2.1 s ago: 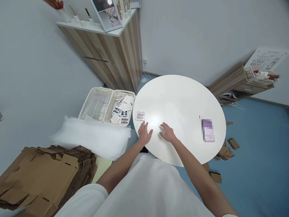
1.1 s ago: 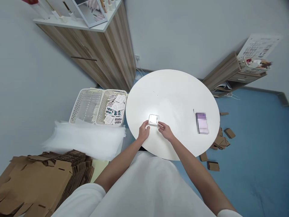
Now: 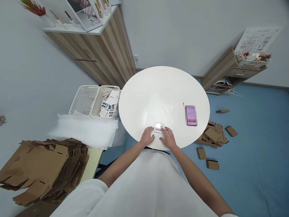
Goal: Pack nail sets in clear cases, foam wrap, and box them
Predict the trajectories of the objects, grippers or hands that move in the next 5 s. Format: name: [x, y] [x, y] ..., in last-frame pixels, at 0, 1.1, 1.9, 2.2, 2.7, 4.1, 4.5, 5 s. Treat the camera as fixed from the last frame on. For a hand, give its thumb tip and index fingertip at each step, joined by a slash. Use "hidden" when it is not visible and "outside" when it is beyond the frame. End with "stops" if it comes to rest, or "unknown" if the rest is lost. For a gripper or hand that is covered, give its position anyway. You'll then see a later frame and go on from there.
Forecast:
white foam wrap sheet: [159, 119] [160, 120] [160, 121] [159, 119] [159, 119] [158, 124] stops
left hand: [153, 135]/[155, 128] [152, 136]/[157, 131] [153, 133]/[155, 131] [154, 126]/[156, 126] [148, 124]/[148, 124] [153, 135]/[154, 133] [147, 127]/[148, 126] [144, 125]/[143, 120]
right hand: [162, 137]/[161, 129] [161, 136]/[159, 133] [163, 135]/[162, 132] [164, 127]/[162, 127] [167, 126]/[167, 124] [157, 136]/[158, 135] [160, 127]/[159, 129] [166, 128]/[167, 125]

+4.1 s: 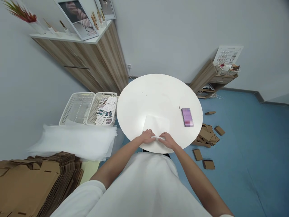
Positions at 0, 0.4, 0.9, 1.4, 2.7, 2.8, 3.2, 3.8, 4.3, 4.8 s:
white foam wrap sheet: [157, 128] [155, 129] [156, 128] [157, 128] [155, 124] [155, 125] [155, 125] [150, 125] [153, 123] [153, 124]
left hand: [156, 139]/[156, 138] [148, 131]/[148, 131] [145, 130]/[143, 125] [153, 139]/[156, 134] [158, 143]/[160, 132] [159, 145]/[161, 134] [155, 143]/[155, 134] [145, 131]/[144, 131] [154, 134]/[154, 135] [153, 133]/[153, 132]
right hand: [159, 140]/[159, 139] [161, 131]/[160, 133] [167, 131]/[167, 128] [165, 136]/[172, 134] [161, 131]/[161, 130] [161, 131]/[161, 129] [160, 137]/[160, 128] [154, 136]/[154, 127] [153, 135]/[154, 128] [156, 130]/[157, 126]

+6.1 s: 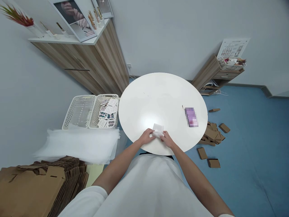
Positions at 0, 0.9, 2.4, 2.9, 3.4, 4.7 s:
white foam wrap sheet: [158, 130] [157, 130] [130, 115] [128, 112] stops
left hand: [156, 138]/[156, 133] [154, 134]/[153, 133] [129, 126]/[127, 120] [127, 123]/[125, 117] [127, 123]/[124, 117] [65, 189]/[63, 182]
right hand: [160, 136]/[160, 137] [164, 134]/[165, 129] [131, 121]/[132, 115] [129, 119]/[130, 112] [134, 124]/[137, 117] [67, 169]/[63, 166]

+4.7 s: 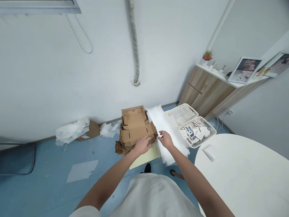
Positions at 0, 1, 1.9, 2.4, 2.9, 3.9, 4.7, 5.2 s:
brown cardboard mailer box: [137, 125] [138, 126] [161, 126] [214, 170] outside outside [248, 215] [249, 215]
left hand: [151, 145]/[152, 140] [141, 139]/[142, 141] [145, 137]/[140, 129] [189, 158]/[189, 151] [230, 202]/[230, 194] outside outside/[248, 212] outside/[248, 212]
right hand: [159, 138]/[159, 133] [154, 130]/[154, 127] [178, 130]/[178, 128] [256, 209]/[249, 197] outside outside outside outside

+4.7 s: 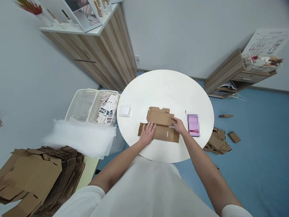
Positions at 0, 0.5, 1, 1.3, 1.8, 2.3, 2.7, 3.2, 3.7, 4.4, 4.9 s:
brown cardboard mailer box: [160, 125] [159, 125] [157, 127] [154, 127] [154, 127] [154, 127] [153, 127] [154, 127] [154, 126] [157, 126] [159, 126]
left hand: [153, 138]/[156, 126] [153, 138]/[156, 125] [145, 137]/[136, 125] [139, 134]/[139, 129] [145, 134]/[143, 130] [141, 132]/[141, 132] [141, 133]/[140, 132] [145, 135]/[140, 125] [147, 142]/[147, 122] [154, 146]/[151, 124] [155, 146]/[151, 126]
right hand: [172, 123]/[171, 118] [164, 139]/[166, 124] [164, 140]/[164, 126] [160, 140]/[160, 127] [157, 141]/[158, 127] [156, 142]/[158, 126] [156, 145]/[155, 128] [157, 143]/[156, 128] [162, 140]/[168, 128] [167, 135]/[171, 131] [170, 136]/[170, 134]

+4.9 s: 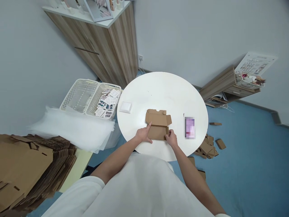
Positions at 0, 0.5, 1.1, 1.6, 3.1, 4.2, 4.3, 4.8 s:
white foam wrap sheet: [126, 107] [126, 107] [126, 107] [126, 107] [132, 114] [160, 129] stops
brown cardboard mailer box: [158, 125] [158, 125] [162, 124] stops
left hand: [153, 144]/[150, 124] [152, 144]/[150, 124] [154, 137]/[152, 121] [153, 140]/[148, 124] [127, 116]/[127, 114] [158, 135]/[158, 126] [157, 133]/[157, 125] [157, 130]/[152, 121]
right hand: [168, 136]/[168, 133] [164, 138]/[168, 130] [165, 141]/[171, 130] [167, 140]/[172, 130] [135, 116]/[137, 114] [164, 133]/[163, 131] [166, 133]/[165, 131] [176, 136]/[173, 136]

